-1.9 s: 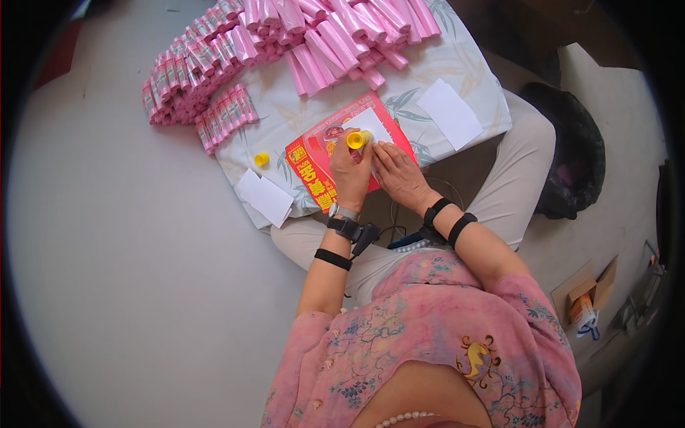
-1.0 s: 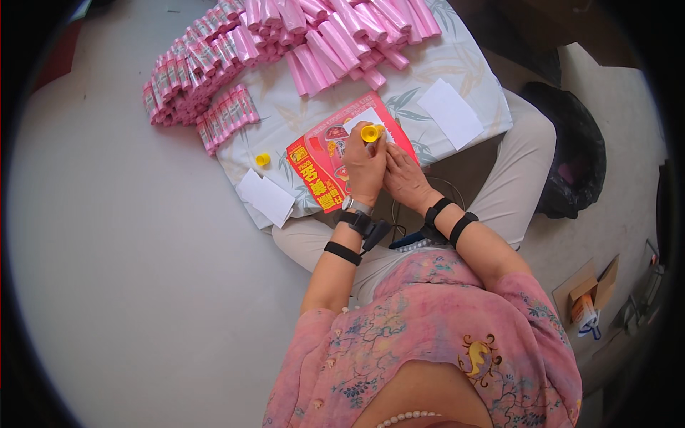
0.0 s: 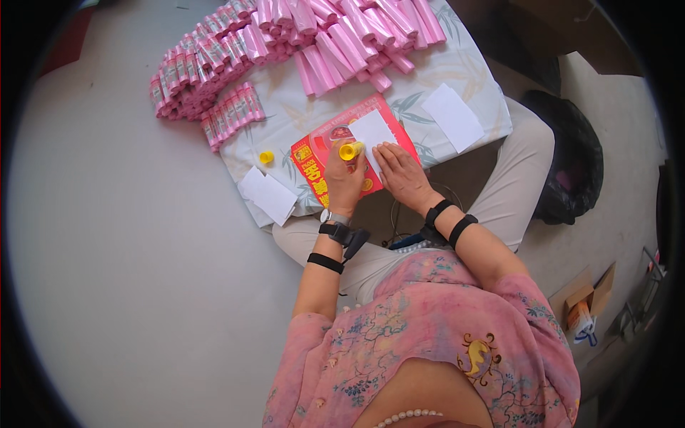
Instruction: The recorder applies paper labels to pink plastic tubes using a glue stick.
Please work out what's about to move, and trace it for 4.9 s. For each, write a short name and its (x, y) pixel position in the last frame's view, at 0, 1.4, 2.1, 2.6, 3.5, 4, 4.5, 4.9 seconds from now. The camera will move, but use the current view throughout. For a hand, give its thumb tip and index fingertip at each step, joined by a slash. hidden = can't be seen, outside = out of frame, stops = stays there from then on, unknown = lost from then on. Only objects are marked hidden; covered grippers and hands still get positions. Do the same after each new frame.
yellow glue stick: (351, 150) (372, 128) (370, 124) (366, 124) (341, 135) (346, 130) (356, 120) (361, 113)
left hand: (363, 153)/(350, 142) (379, 133)/(368, 127) (380, 127)/(367, 119) (374, 129)/(362, 120) (354, 134)/(342, 130) (360, 132)/(348, 125) (367, 125)/(354, 114) (372, 116)/(359, 109)

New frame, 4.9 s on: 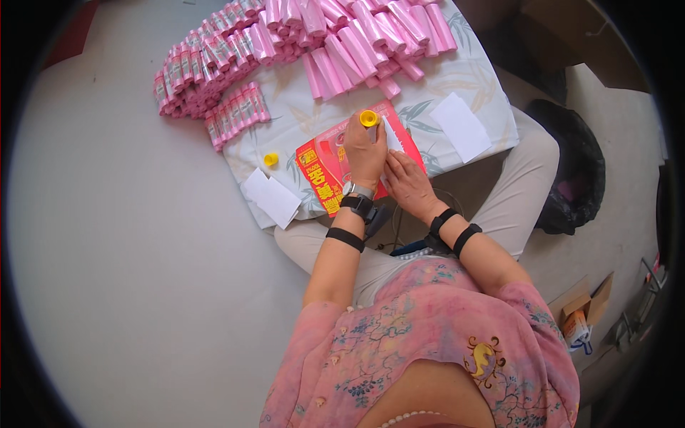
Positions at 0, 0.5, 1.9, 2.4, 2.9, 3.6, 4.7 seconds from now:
yellow glue stick: (369, 119) (363, 125) (342, 139) (346, 132) (357, 133) (366, 137) (372, 132)
left hand: (379, 123)/(367, 115) (372, 129)/(359, 119) (355, 141)/(341, 134) (359, 135)/(347, 129) (369, 138)/(356, 129) (377, 142)/(365, 131) (383, 136)/(371, 125)

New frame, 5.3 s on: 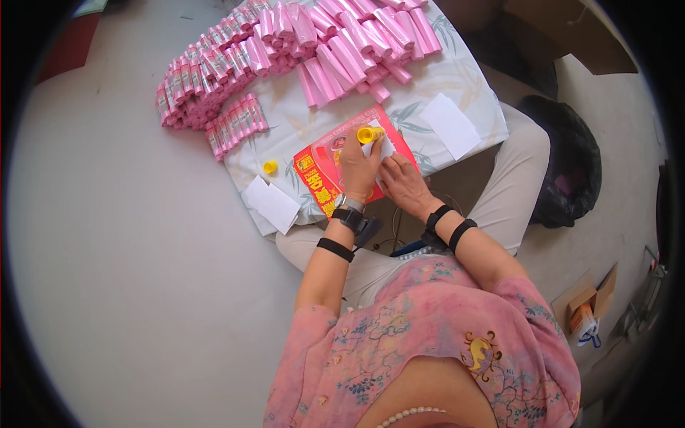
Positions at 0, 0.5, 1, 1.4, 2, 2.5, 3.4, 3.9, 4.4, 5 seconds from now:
yellow glue stick: (369, 134) (383, 149) (380, 140) (366, 122) (272, 152) (283, 147) (278, 147) stops
pink plastic roll: (305, 86) (305, 86) (305, 86) (305, 86) (305, 86) (305, 86) (305, 86) (305, 86) (290, 91) (285, 87)
left hand: (381, 138)/(370, 129) (392, 153)/(381, 144) (392, 142)/(377, 137) (379, 123)/(365, 122) (272, 159)/(265, 151) (278, 141)/(279, 139) (305, 122)/(298, 110) (315, 87)/(305, 89) (302, 94)/(300, 94) (293, 91)/(291, 90)
right hand: (384, 181)/(380, 164) (386, 184)/(377, 165) (385, 184)/(380, 166) (383, 182)/(379, 165) (385, 177)/(380, 159) (369, 192)/(350, 178) outside outside (371, 243)/(358, 249) (398, 226)/(387, 227)

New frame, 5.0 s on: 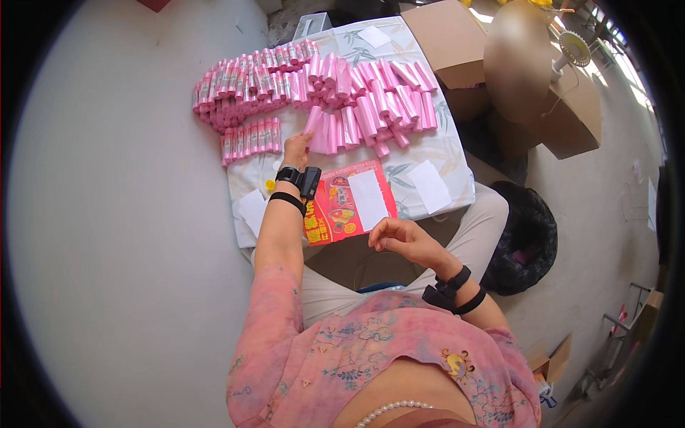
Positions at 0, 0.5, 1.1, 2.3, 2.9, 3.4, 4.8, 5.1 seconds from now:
pink plastic roll: (312, 122) (294, 115) (358, 184) (329, 270) (339, 251) (349, 249) (368, 210) (368, 209)
left hand: (311, 130)/(308, 130) (293, 120)/(288, 124) (338, 191)/(343, 178) (340, 241)/(346, 211) (342, 231)/(345, 205) (341, 226)/(349, 213) (364, 212)/(365, 203) (363, 212)/(363, 202)
right hand: (381, 244)/(373, 242) (382, 239)/(374, 236) (397, 167)/(389, 144) (370, 224)/(357, 210) (372, 227)/(360, 206) (376, 220)/(367, 211) (386, 205)/(379, 200) (387, 206)/(381, 199)

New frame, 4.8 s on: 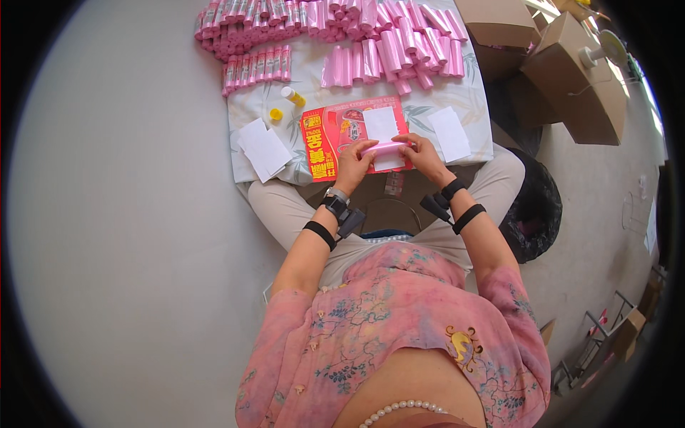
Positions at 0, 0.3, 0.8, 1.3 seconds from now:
left hand: (376, 152)/(377, 142) (374, 152)/(376, 141) (375, 153)/(376, 142) (382, 169)/(381, 159)

